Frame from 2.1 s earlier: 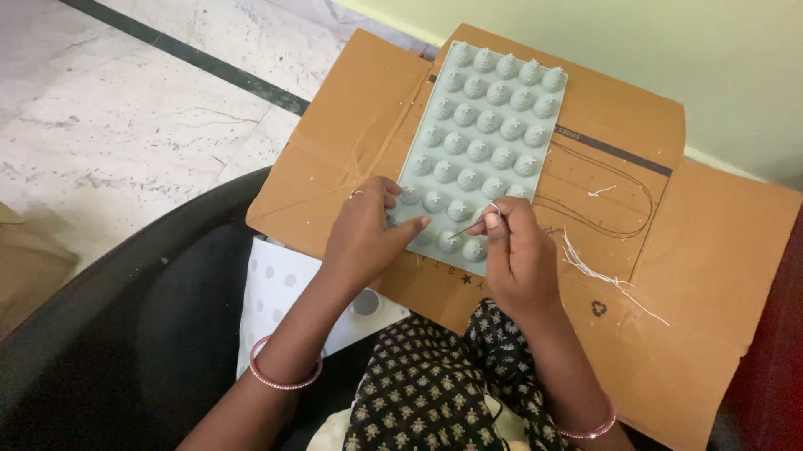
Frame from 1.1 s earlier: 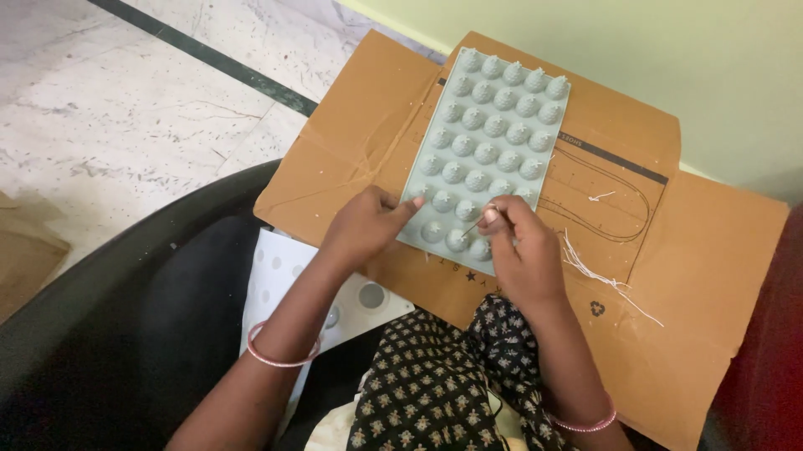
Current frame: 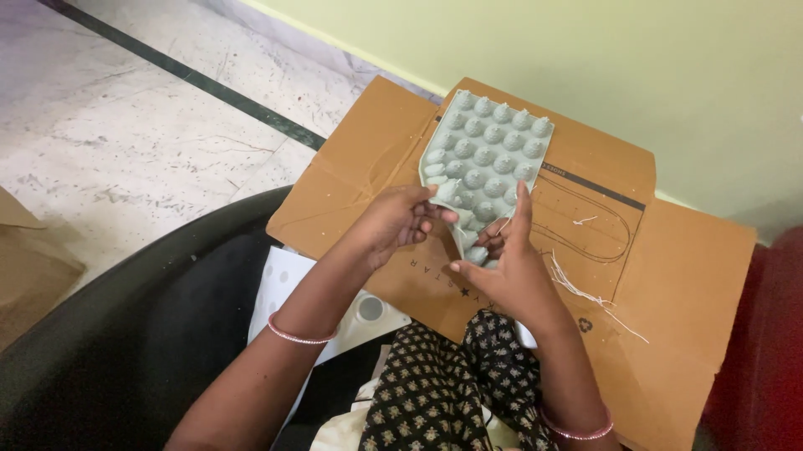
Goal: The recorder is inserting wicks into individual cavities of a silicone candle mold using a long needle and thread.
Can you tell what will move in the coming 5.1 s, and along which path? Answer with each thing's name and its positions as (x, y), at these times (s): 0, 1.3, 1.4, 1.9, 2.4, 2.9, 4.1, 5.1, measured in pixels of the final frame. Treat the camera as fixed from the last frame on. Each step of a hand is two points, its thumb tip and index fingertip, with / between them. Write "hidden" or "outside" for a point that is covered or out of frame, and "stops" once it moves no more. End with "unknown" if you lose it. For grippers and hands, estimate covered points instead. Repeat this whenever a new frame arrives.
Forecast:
long metal needle: (494, 234) (465, 245) (464, 247) (469, 238) (467, 222) hidden (460, 254) hidden
white wick thread: (506, 224) (486, 225) (485, 226) (491, 224) (475, 216) (479, 196) (455, 223) (490, 206)
left hand: (431, 188)/(443, 201) (440, 235)/(432, 241) (439, 231)/(434, 240) (439, 238)/(431, 233) (432, 231)/(434, 240) (450, 248)/(445, 246) (464, 270)/(448, 275) (474, 303)/(452, 305)
right hand: (454, 265)/(529, 184) (475, 232)/(467, 238) (475, 234)/(465, 238) (480, 232)/(483, 219) (448, 267)/(484, 194) (469, 254)/(477, 208) (467, 239)/(472, 222) (496, 229)/(501, 217)

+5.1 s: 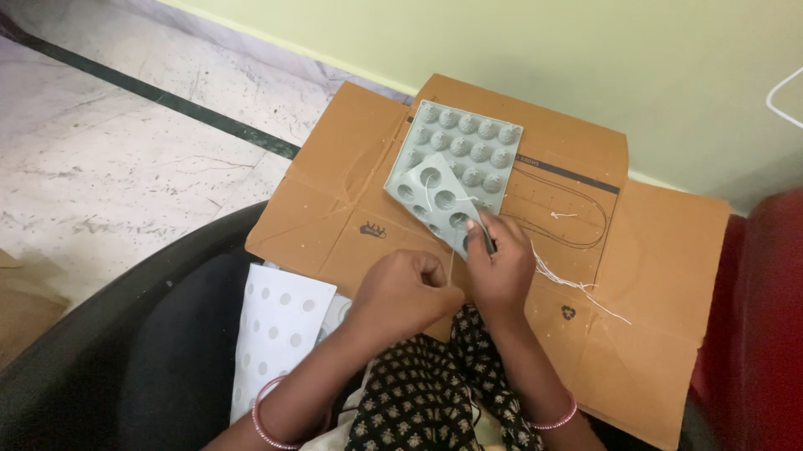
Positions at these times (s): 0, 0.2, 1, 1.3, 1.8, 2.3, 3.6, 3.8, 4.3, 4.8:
pale green silicone candle mold: (455, 173) (459, 176) (453, 186) (454, 181) (446, 177) (451, 195) (457, 186) stops
long metal needle: hidden hidden (400, 150) hidden hidden hidden (425, 145) (416, 124) (405, 108) (404, 111)
white wick thread: (464, 199) (451, 206) (425, 254) hidden hidden hidden hidden (446, 248) (435, 259) (433, 262)
left hand: (454, 299)/(432, 303) (418, 246)/(408, 252) (395, 206)/(391, 208) (412, 221)/(406, 218) (405, 179)/(398, 180) (422, 207)/(421, 206) (422, 185)/(414, 183) (413, 174)/(405, 172) (398, 167)/(389, 163) (397, 167)/(388, 165)
right hand: (472, 222)/(477, 210) (463, 228)/(467, 217) (419, 281)/(430, 261) (422, 263)/(429, 252) (457, 236)/(460, 226) (448, 244)/(459, 236) (458, 250)/(469, 243) (450, 255)/(459, 245) (440, 266)/(447, 258) (439, 271)/(444, 263)

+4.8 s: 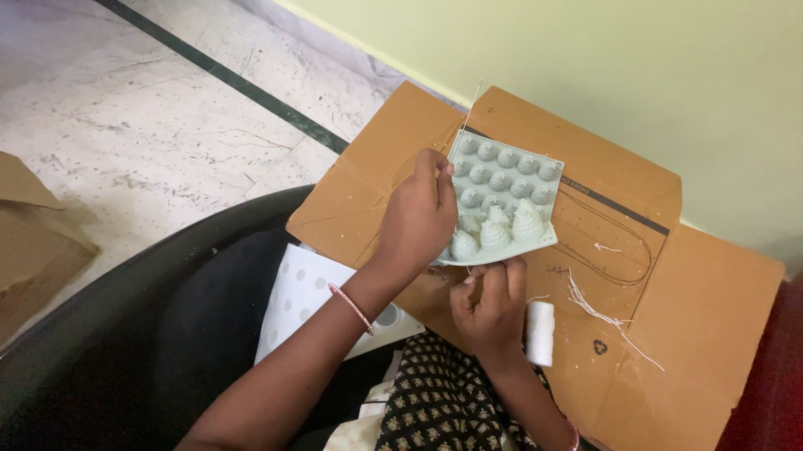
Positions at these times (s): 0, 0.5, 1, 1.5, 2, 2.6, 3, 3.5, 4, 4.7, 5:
pale green silicone candle mold: (499, 200) (492, 204) (459, 227) stops
long metal needle: (467, 118) (466, 119) hidden hidden hidden (557, 225) (569, 225) (584, 224) (599, 223) (564, 191) (601, 190)
white wick thread: hidden hidden hidden hidden hidden hidden hidden (543, 278) (580, 265) (562, 246) (588, 248)
left hand: (450, 171)/(441, 168) (446, 172)/(439, 171) (458, 233)/(451, 230) (493, 248)/(487, 251) (482, 243)/(479, 250) (536, 257)/(536, 256) (518, 268)/(514, 262) (514, 251)/(507, 245) (573, 261)/(573, 262) (553, 223)/(552, 229) (577, 235)/(573, 238)
right hand: (473, 279)/(478, 272) (463, 283)/(471, 272) (765, 156)/(739, 162) (580, 252)/(575, 237) (534, 252)/(542, 249) (547, 266)/(542, 267) (599, 275)/(592, 268) (559, 292)/(563, 290) (590, 270)/(581, 271) (602, 297)/(600, 286) (614, 252)/(613, 218)

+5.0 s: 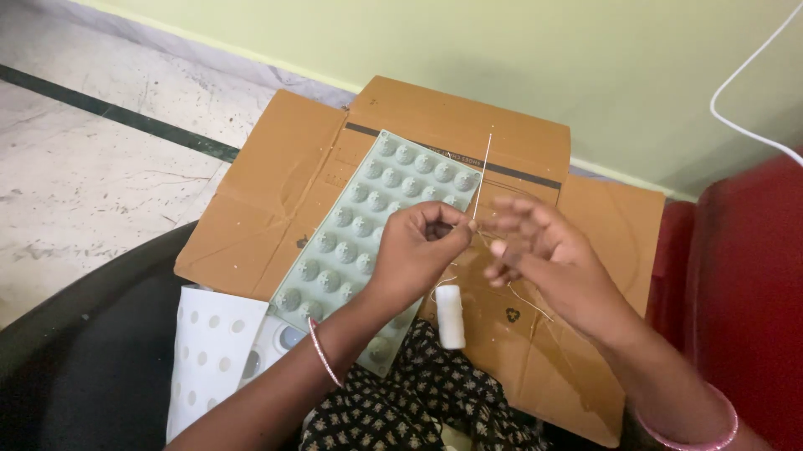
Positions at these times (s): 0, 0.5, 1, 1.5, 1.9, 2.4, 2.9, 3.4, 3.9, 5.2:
long metal needle: (483, 178) (470, 202) (471, 265) (421, 222) (393, 230) (388, 232) (389, 226) (387, 225) (388, 225) (375, 236)
white wick thread: (483, 238) (496, 227) (485, 240) (472, 190) (405, 195) (406, 234) (406, 236) (399, 235) (400, 232) (371, 231)
left hand: (469, 227)/(469, 230) (453, 260)/(451, 258) (458, 288)/(457, 272) (425, 270)/(422, 268) (405, 275)/(404, 276) (393, 277)/(389, 275) (393, 278)/(384, 274) (394, 280)/(383, 273) (395, 277)/(384, 272) (350, 237)/(360, 234)
right hand: (503, 240)/(499, 204) (509, 240)/(502, 235) (494, 253)/(490, 248) (491, 205)/(486, 204) (411, 214)/(413, 204) (388, 226)/(393, 219) (385, 232)/(393, 221) (384, 233)/(389, 221) (384, 228)/(391, 216) (384, 245)/(378, 246)

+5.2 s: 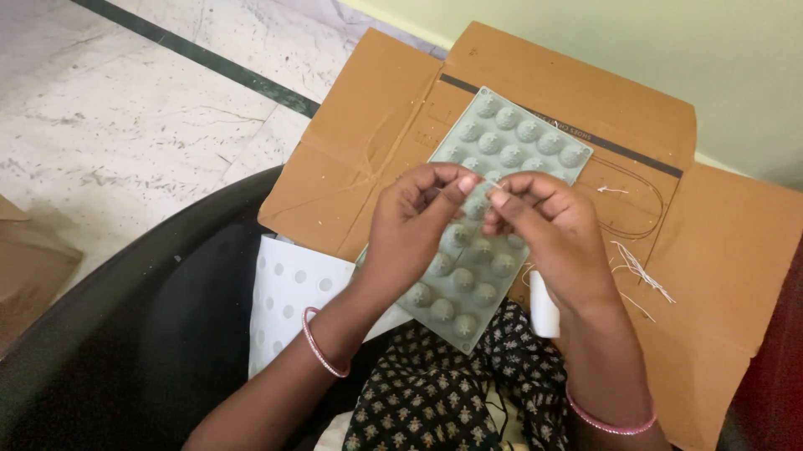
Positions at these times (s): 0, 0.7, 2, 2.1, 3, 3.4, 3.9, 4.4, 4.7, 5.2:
pale green silicone candle mold: (472, 215) (476, 220) (477, 226) (478, 225) (474, 192) (527, 207) (531, 229) (529, 235) (520, 241) (509, 275)
long metal needle: (491, 187) (476, 211) (483, 219) (488, 226) (477, 225) (472, 222) (502, 233) (507, 225) (487, 225) (511, 241)
white wick thread: (487, 180) (507, 192) (507, 207) (522, 209) hidden hidden hidden hidden hidden hidden
left hand: (466, 184)/(472, 182) (429, 205)/(410, 219) (424, 201)/(424, 206) (430, 196)/(427, 205) (439, 203)/(442, 194) (515, 292)/(521, 254) (517, 239)/(507, 222) (493, 220)/(484, 217) (483, 213)/(471, 206) (502, 258)/(506, 242)
right hand: (500, 197)/(489, 198) (503, 198)/(502, 195) (501, 211)/(497, 203) (517, 219)/(512, 210) (488, 226)/(480, 221) (536, 219)/(515, 213) (546, 229)/(517, 219) (541, 246)/(528, 234) (541, 259)/(525, 252) (505, 270)/(496, 263)

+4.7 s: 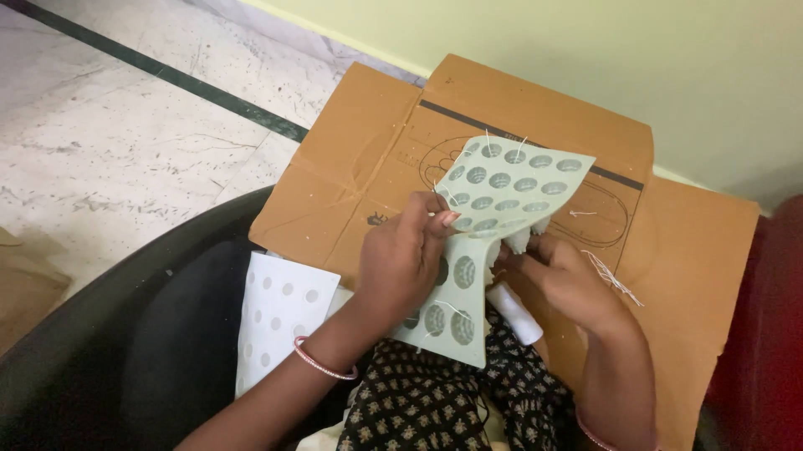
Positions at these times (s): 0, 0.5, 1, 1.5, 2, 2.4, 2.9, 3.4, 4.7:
pale green silicone candle mold: (479, 236) (467, 260) (453, 263) (444, 247) (455, 224) (425, 197) (438, 205) (471, 224) (477, 244)
long metal needle: (457, 227) (482, 242) (484, 225) (538, 209) (571, 197) (492, 208) (493, 200) hidden hidden
white wick thread: hidden hidden hidden hidden (464, 261) (464, 261) (432, 249) hidden hidden
left hand: (453, 216)/(442, 210) (473, 257)/(476, 242) (448, 307)/(452, 262) (477, 330)/(476, 287) (406, 218)/(408, 225) (376, 168)/(387, 191) (399, 180)/(420, 193) (459, 259)/(476, 239) (483, 272)/(487, 261)
right hand: (515, 260)/(500, 254) (479, 270)/(471, 264) (475, 240)/(468, 246) (534, 222)/(527, 203) (557, 219)/(541, 200) (461, 241)/(452, 213) (449, 244)/(451, 213) (519, 213)/(513, 217) (546, 234)/(530, 222)

